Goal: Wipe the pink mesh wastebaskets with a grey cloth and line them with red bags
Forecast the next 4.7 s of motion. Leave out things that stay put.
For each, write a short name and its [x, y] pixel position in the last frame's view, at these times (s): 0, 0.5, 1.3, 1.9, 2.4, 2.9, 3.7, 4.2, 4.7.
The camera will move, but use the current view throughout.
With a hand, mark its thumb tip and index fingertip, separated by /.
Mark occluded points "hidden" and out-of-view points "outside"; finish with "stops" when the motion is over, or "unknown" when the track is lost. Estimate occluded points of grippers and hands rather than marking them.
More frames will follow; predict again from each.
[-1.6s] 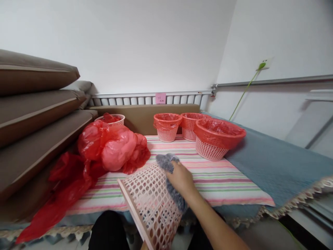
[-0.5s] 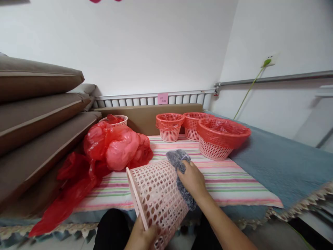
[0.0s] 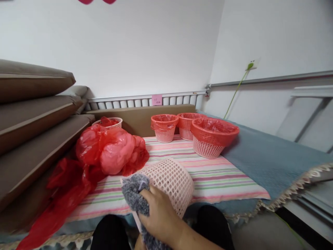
pink mesh wastebasket: [158, 200] [159, 199] [163, 198] [152, 204] [149, 198] hidden hidden [153, 203] [155, 201]
grey cloth: [138, 200] [185, 175] [152, 191] [172, 182] [148, 189] [145, 195] [122, 204] [175, 173] [138, 202]
right hand: [141, 209]/[138, 199] [184, 169]/[185, 163] [155, 192]/[153, 180] [169, 172]/[169, 165] [150, 191]/[148, 182] [149, 192]/[147, 180] [128, 212]/[128, 200] [174, 166]/[176, 160] [144, 197]/[140, 185]

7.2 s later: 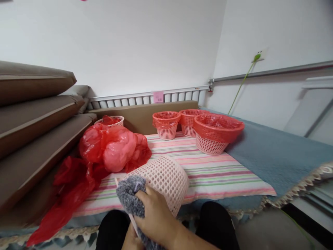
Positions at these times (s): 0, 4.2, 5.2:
pink mesh wastebasket: [155, 189] hidden [155, 198]
grey cloth: [133, 200] [176, 175] [179, 170]
right hand: [133, 214]/[133, 203] [173, 169]/[174, 163] [176, 165]/[178, 160]

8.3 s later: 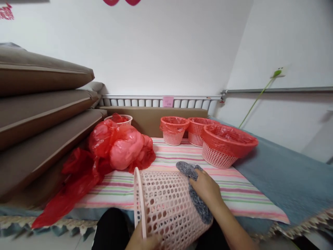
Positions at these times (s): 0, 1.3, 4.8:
pink mesh wastebasket: [169, 207] [153, 201] hidden
grey cloth: [194, 186] [178, 181] [144, 195]
left hand: [161, 232]/[160, 204] [147, 214]/[146, 194] unknown
right hand: [193, 176]/[193, 171] [178, 175]/[180, 169] [139, 182]/[140, 176]

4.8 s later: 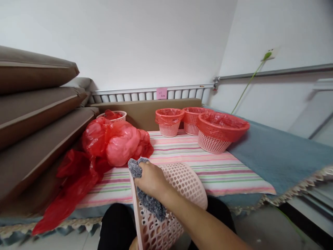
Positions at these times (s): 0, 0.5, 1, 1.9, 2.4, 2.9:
pink mesh wastebasket: hidden hidden [173, 201] [168, 191] [170, 176] [168, 177]
grey cloth: [144, 189] [187, 175] [161, 182] [189, 177] [156, 191] [181, 174]
right hand: [137, 178]/[138, 172] [185, 165]/[186, 161] [167, 188]/[165, 175] [189, 178]/[189, 167] [156, 206]/[156, 194] [181, 177]/[183, 168]

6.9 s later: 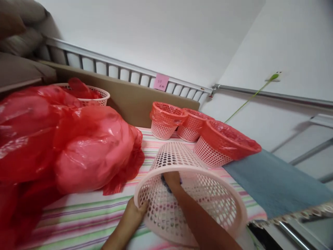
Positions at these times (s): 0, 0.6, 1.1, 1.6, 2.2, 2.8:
grey cloth: [166, 183] [155, 198] [166, 182] [158, 198] [165, 189] [166, 184]
left hand: [149, 198]/[150, 190] [146, 196]/[149, 195] [145, 194]/[150, 190] [144, 195]/[150, 192] [152, 206]/[157, 204] [144, 198]/[150, 196]
right hand: [163, 168]/[165, 166] [156, 198]/[158, 186] [164, 168]/[166, 167] [161, 196]/[162, 185] [164, 174]/[166, 171] [165, 169]/[166, 168]

